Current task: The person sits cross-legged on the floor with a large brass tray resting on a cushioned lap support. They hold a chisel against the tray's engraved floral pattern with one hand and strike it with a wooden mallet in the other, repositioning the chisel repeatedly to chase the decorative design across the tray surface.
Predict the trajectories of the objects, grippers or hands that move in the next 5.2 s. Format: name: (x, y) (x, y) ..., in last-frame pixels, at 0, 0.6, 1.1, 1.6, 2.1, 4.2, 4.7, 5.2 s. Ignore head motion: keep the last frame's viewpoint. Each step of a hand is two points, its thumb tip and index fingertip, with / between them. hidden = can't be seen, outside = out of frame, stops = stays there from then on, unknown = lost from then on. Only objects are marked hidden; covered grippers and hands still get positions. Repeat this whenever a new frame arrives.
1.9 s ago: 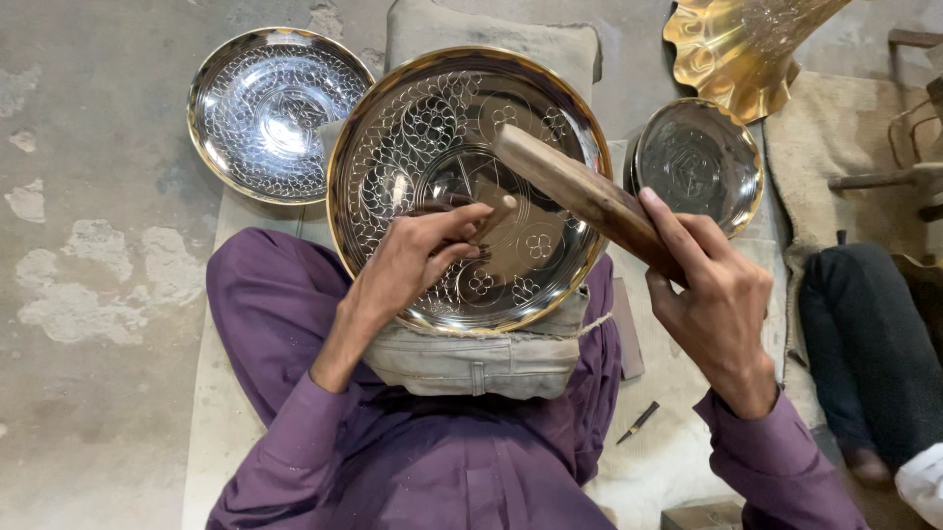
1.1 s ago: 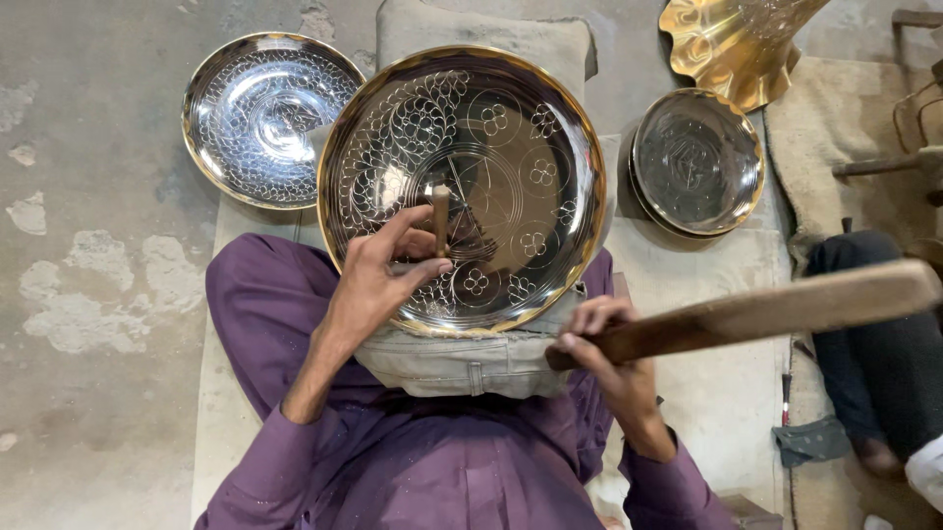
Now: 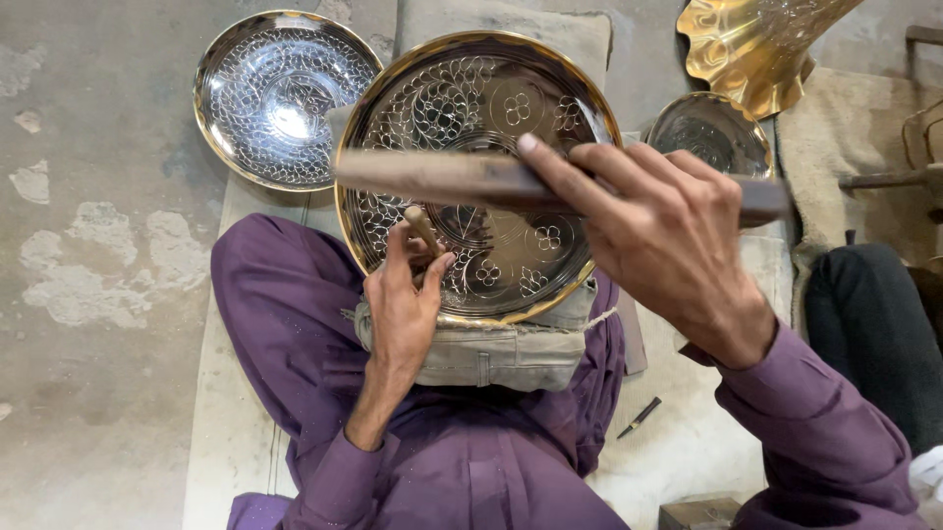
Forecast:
long wooden mallet: (553, 185) (522, 171) (556, 179) (602, 241) (594, 238) (705, 361) (700, 321) (618, 200)
small brown chisel: (424, 234) (421, 234) (447, 226) (490, 233) (429, 229) hidden (402, 305) (430, 209)
left hand: (447, 253)/(424, 230) (446, 252)/(418, 227) (456, 253)/(446, 209) (470, 264)/(487, 218) (446, 255)/(429, 218) unknown
right hand: (585, 190)/(534, 147) (593, 201)/(543, 133) (601, 223)/(581, 156) (626, 271)/(616, 215) (618, 267)/(599, 210) (564, 329)/(591, 324) (536, 317)/(553, 308) (590, 300)/(598, 271)

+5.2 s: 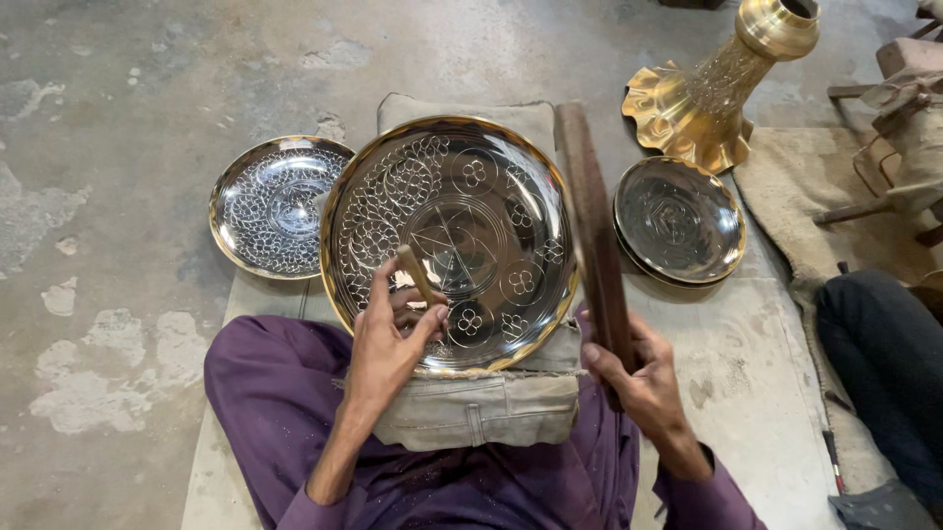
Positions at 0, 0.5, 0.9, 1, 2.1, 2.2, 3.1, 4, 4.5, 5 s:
long wooden mallet: (594, 250) (620, 217) (537, 229) (531, 232) (511, 214) (566, 237) (571, 242) (580, 247) (596, 338) (610, 364)
small brown chisel: (418, 278) (434, 295) (443, 294) (443, 295) (433, 302) (432, 304) (436, 314) (476, 299) (503, 324) (495, 310)
left hand: (438, 303)/(404, 256) (454, 327)/(426, 275) (454, 329)/(437, 280) (454, 329)/(438, 280) (451, 335)/(425, 292) (451, 335)/(422, 292) (452, 336)/(425, 294) (470, 338)/(468, 288) (483, 353)/(506, 306) (467, 343)/(492, 309)
right hand: (588, 351)/(590, 321) (602, 319)/(617, 269) (573, 287)/(572, 219) (572, 281)/(565, 215) (576, 246)/(531, 199) (582, 243)/(531, 214) (578, 246)/(531, 209) (624, 299)/(604, 230) (622, 384)/(627, 320) (629, 415)/(636, 358)

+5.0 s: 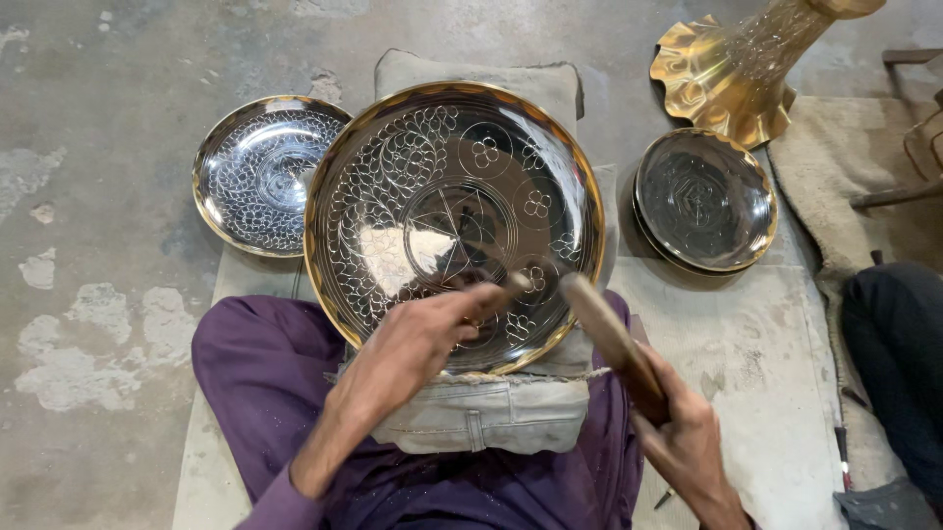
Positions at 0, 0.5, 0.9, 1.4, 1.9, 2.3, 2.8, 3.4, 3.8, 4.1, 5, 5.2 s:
long wooden mallet: (619, 353) (581, 240) (520, 204) (576, 236) (588, 249) (601, 263) (623, 382) (658, 373) (626, 268) (582, 267) (601, 255) (616, 216)
small brown chisel: (501, 297) (436, 292) (435, 298) (449, 297) (471, 301) (489, 307) (517, 334) (478, 293) (472, 295) (470, 297) (440, 303) (455, 298)
left hand: (469, 331)/(498, 296) (457, 326)/(430, 281) (456, 331)/(429, 286) (465, 336)/(444, 287) (472, 344)/(466, 292) (478, 348)/(485, 291) (487, 367)/(523, 315) (468, 339)/(478, 285) (467, 339)/(467, 284) (467, 338)/(465, 282) (459, 337)/(434, 289) (469, 336)/(448, 283)
right hand: (636, 406)/(647, 349) (612, 321)/(624, 239) (589, 249)/(547, 183) (604, 257)/(559, 191) (655, 304)/(626, 223) (648, 335)/(638, 254) (647, 445)/(665, 381) (643, 452)/(671, 388) (646, 349)/(658, 274) (643, 320)/(606, 237) (631, 289)/(569, 220) (602, 343)/(592, 283)

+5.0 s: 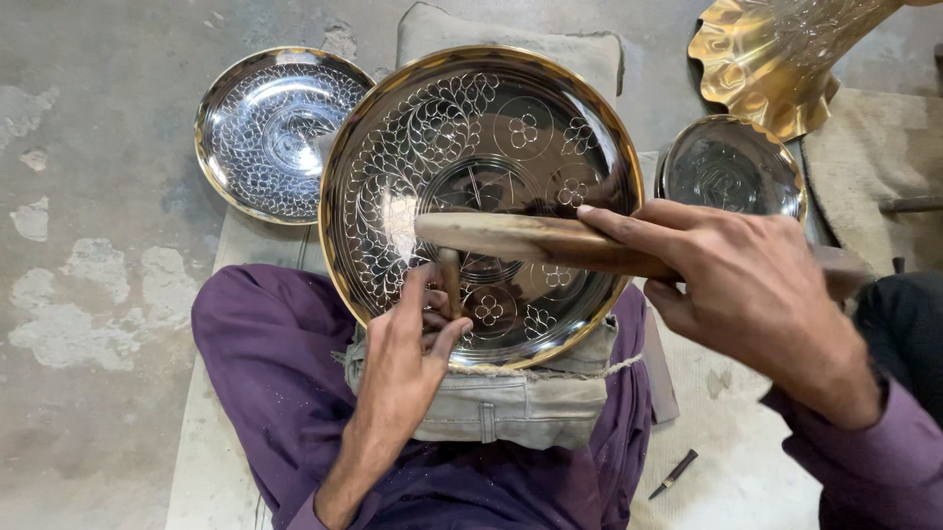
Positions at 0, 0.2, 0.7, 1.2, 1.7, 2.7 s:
long wooden mallet: (626, 247) (651, 208) (617, 180) (562, 228) (515, 219) (491, 209)
small brown chisel: (451, 284) (467, 281) (485, 280) (477, 276) (445, 289) (446, 288)
left hand: (468, 321)/(446, 269) (479, 321)/(461, 264) (478, 321)/(477, 262) (479, 321)/(469, 264) (470, 325)/(438, 272) (465, 321)/(438, 269)
right hand: (653, 285)/(596, 208) (621, 341)/(617, 279) (618, 316)/(629, 269) (633, 269)/(629, 221) (594, 251)/(582, 206) (592, 242)/(561, 175)

